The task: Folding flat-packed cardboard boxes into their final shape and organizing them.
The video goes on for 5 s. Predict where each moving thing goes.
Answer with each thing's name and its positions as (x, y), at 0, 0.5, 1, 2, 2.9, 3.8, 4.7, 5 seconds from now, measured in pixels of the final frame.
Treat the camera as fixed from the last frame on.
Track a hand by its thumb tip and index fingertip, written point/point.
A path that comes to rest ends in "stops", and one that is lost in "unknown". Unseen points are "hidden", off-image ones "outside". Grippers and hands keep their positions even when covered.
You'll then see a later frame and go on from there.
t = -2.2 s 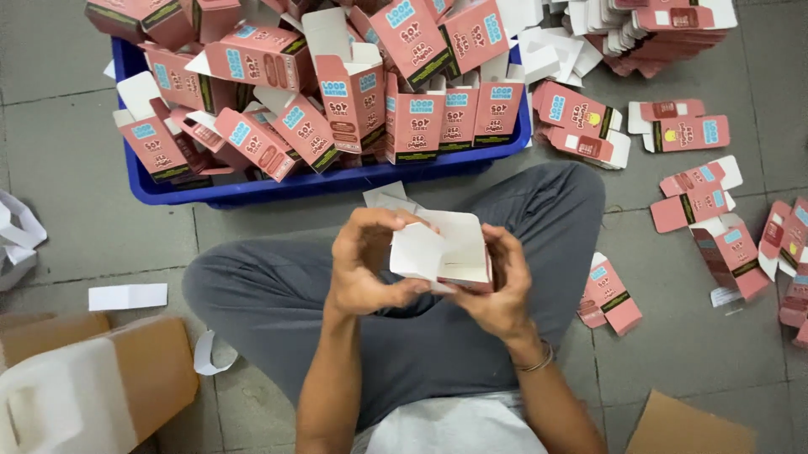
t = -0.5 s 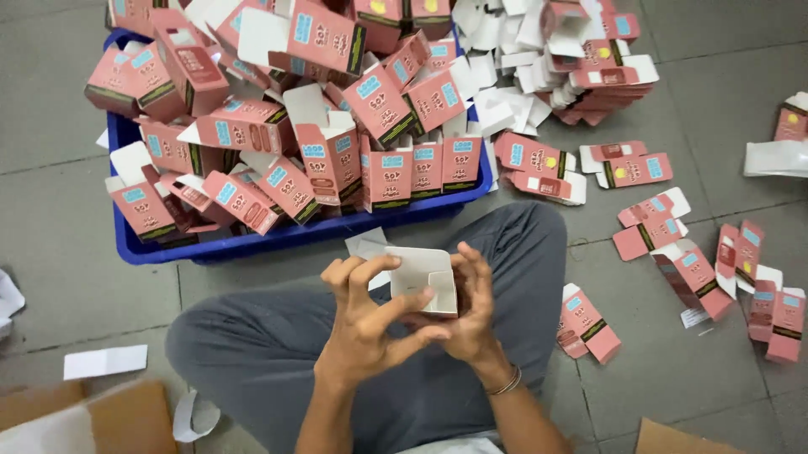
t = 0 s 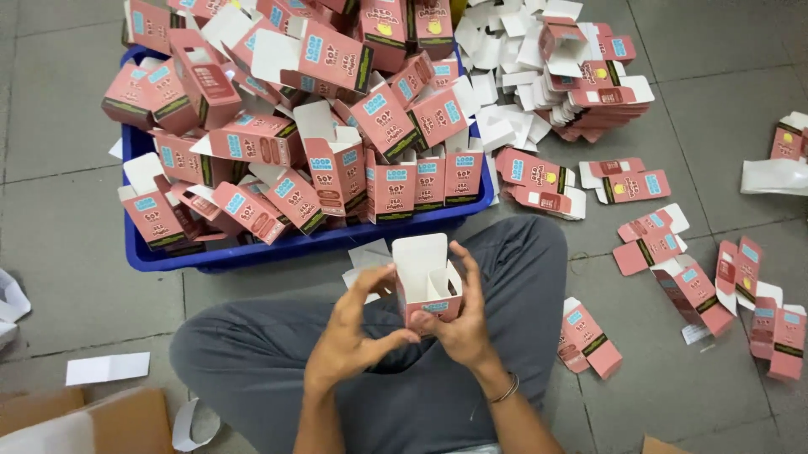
pink cardboard box: (428, 285) (347, 213) (252, 3) hidden hidden hidden hidden hidden
pink cardboard box: (586, 340) (586, 340) (586, 340) (575, 340) (603, 307) (417, 262) (421, 282) (423, 295)
left hand: (416, 340)/(396, 269) (359, 262)/(293, 189) (242, 13)/outside (444, 351)/(440, 348) (434, 323)/(431, 322) (384, 275)/(388, 272) (405, 301)/(389, 250) (410, 311)/(406, 270)
right hand: (411, 319)/(453, 245) (455, 270)/(477, 226) (470, 269)/(487, 232) (562, 356)/(595, 310) (605, 316)/(624, 303) (480, 273)/(464, 258) (425, 312)/(451, 247) (430, 325)/(441, 268)

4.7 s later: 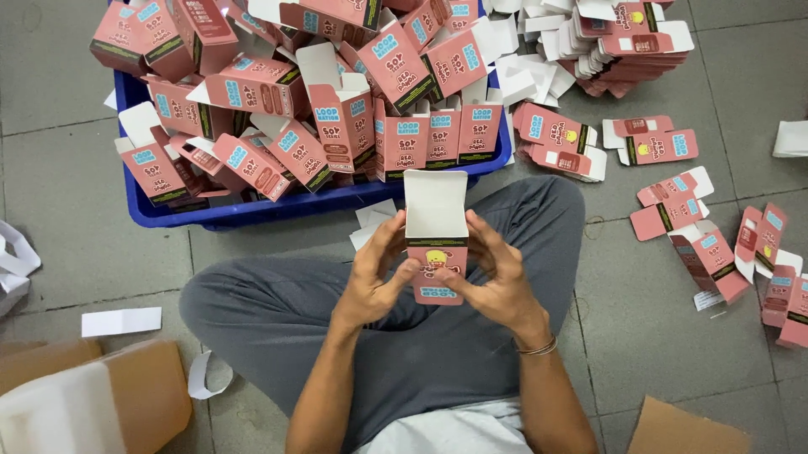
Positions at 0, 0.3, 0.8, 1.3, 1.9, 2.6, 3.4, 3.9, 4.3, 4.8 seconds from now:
pink cardboard box: (437, 246) (438, 259) (440, 288) (440, 291) (436, 293) (429, 293) (444, 291) (443, 301) (475, 290) (500, 273)
left hand: (420, 265)/(404, 210) (425, 276)/(421, 233) (421, 276)/(425, 249) (419, 267)/(420, 250) (428, 258)/(427, 247) (433, 256)/(433, 247) (438, 262)/(432, 248) (423, 265)/(433, 237) (440, 320)/(452, 267) (490, 298)/(480, 263)
right hand: (440, 277)/(470, 209) (445, 290)/(459, 232) (443, 305)/(455, 248) (442, 294)/(465, 242) (433, 298)/(442, 241) (430, 296)/(434, 241) (444, 290)/(460, 249) (448, 278)/(460, 244) (475, 262)/(466, 240) (520, 292)/(532, 259)

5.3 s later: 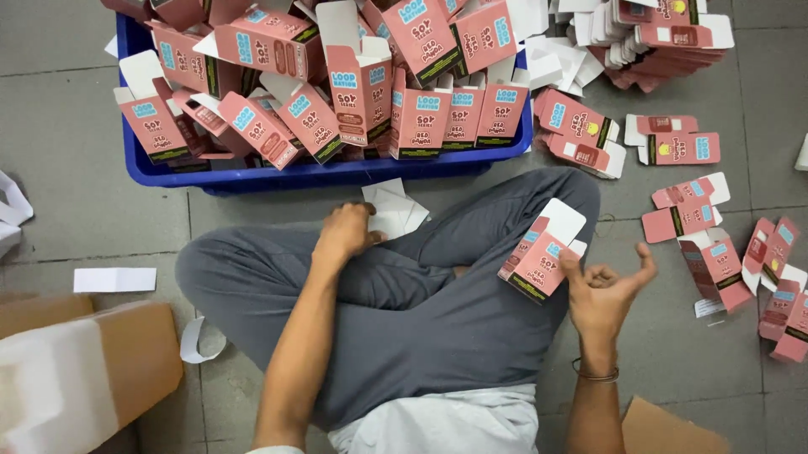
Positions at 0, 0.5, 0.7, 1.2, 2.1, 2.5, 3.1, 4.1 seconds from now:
white folded card insert: (389, 218) (389, 218) (388, 218) (420, 236) (434, 245) (435, 243) (426, 233) (430, 224)
left hand: (379, 235)/(370, 213) (367, 218)/(368, 208) (368, 214)/(370, 202) (406, 236)/(412, 225) (423, 232)/(426, 230) (417, 231)/(426, 226) (407, 218)/(404, 195) (428, 248)/(416, 198)
right hand: (567, 251)/(641, 247) (423, 261)/(445, 235) (422, 246)/(434, 226) (430, 235)/(439, 211) (436, 235)/(438, 228) (436, 234)/(442, 214) (425, 273)/(439, 235) (442, 241)/(447, 226)

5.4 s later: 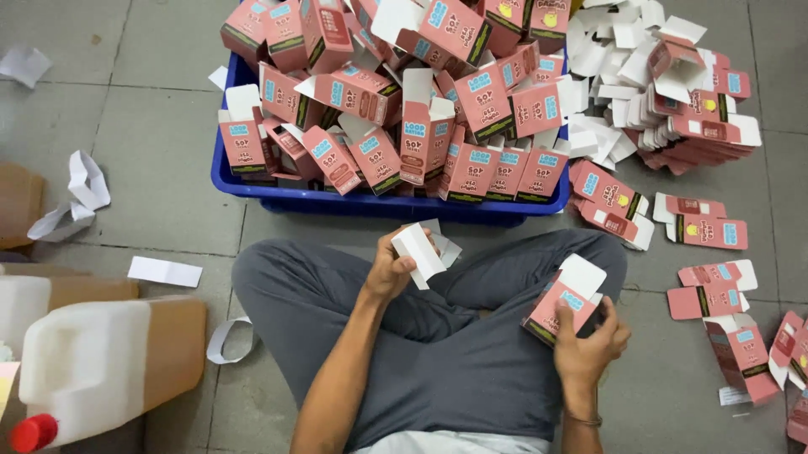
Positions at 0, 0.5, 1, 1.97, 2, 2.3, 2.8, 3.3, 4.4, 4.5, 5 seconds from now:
pink cardboard box: (564, 303) (481, 306) (456, 295) (465, 296) (465, 296) (466, 289) (463, 283) (470, 279) (241, 146) (241, 145) (245, 155)
white folded card insert: (418, 253) (430, 273) (445, 281) (465, 303) (465, 303) (470, 300) (473, 289) (473, 279) hidden hidden hidden
left hand: (416, 268)/(427, 235) (434, 295)/(420, 240) (457, 311)/(443, 256) (484, 342)/(486, 285) (484, 336)/(486, 286) (486, 333)/(487, 283) (481, 330)/(477, 290) (468, 319)/(461, 267) (232, 165)/(221, 144) (230, 168)/(212, 146) (321, 246)/(321, 245)
right hand: (560, 310)/(604, 304) (477, 323)/(517, 293) (441, 334)/(499, 286) (443, 333)/(506, 286) (444, 332)/(507, 286) (444, 326)/(506, 278) (453, 319)/(526, 270) (457, 316)/(532, 259) (460, 289)/(488, 249) (464, 287)/(488, 252) (549, 287)/(556, 281)

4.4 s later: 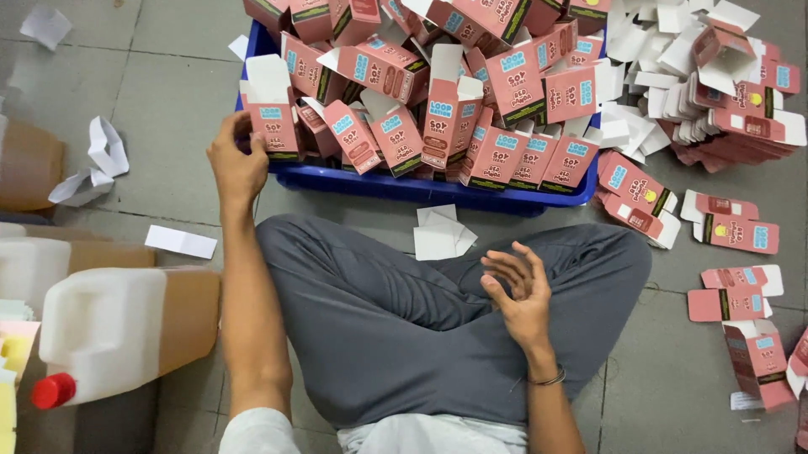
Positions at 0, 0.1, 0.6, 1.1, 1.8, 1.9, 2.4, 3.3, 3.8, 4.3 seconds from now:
pink cardboard box: (759, 362) (759, 362) (759, 362) (759, 362) (729, 343) (732, 338) (712, 292) (521, 268) (527, 283) (520, 313)
flat pink box blank: (732, 294) (732, 294) (732, 294) (732, 294) (732, 294) (741, 279) (798, 282) stops
left hand: (261, 135)/(250, 113) (258, 139)/(242, 115) (346, 225)/(346, 224) (459, 289)/(460, 278) (454, 288)/(452, 272) (454, 288)/(452, 272) (472, 295)/(477, 274) (501, 297)/(504, 219) (507, 310)/(525, 248) (506, 283)/(510, 270)
right hand: (483, 279)/(515, 241) (487, 278)/(516, 244) (576, 284)/(584, 280) (718, 313)/(732, 310) (700, 348)/(753, 338) (700, 347)/(762, 338) (730, 305)/(733, 274) (587, 303)/(587, 236) (529, 309)/(553, 263) (523, 309)/(537, 273)

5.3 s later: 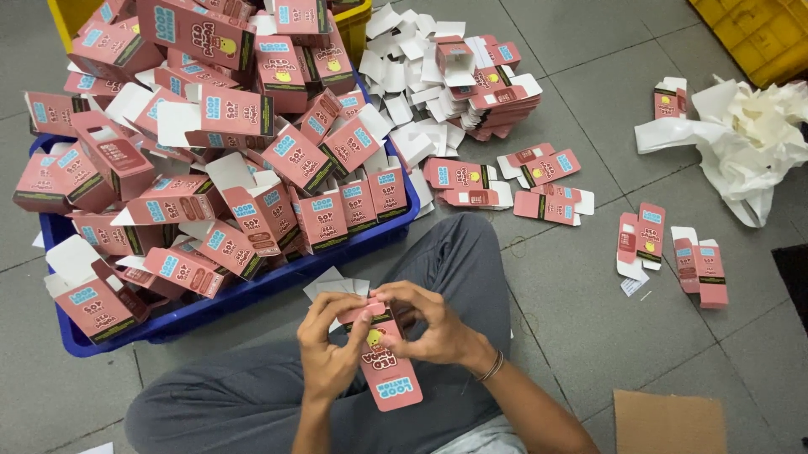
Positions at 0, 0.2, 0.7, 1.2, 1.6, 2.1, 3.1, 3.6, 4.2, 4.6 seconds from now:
pink cardboard box: (384, 354) (381, 354) (388, 353) (388, 348) (392, 346) (391, 356) (391, 365) (416, 342) (431, 313) (475, 292)
left hand: (369, 317)/(366, 304) (365, 314)/(362, 303) (376, 321)/(375, 301) (379, 327)/(366, 301) (377, 334)/(368, 310) (362, 327)/(361, 314) (375, 338)/(371, 310) (399, 376)/(406, 329) (425, 351)/(414, 303) (346, 332)/(328, 303)
right hand: (384, 346)/(376, 297) (385, 348)/(374, 295) (391, 333)/(387, 297) (390, 332)/(390, 296) (391, 335)/(392, 304) (387, 342)/(383, 307) (389, 333)/(382, 310) (414, 305)/(394, 288) (436, 340)/(431, 308) (476, 292)/(479, 297)

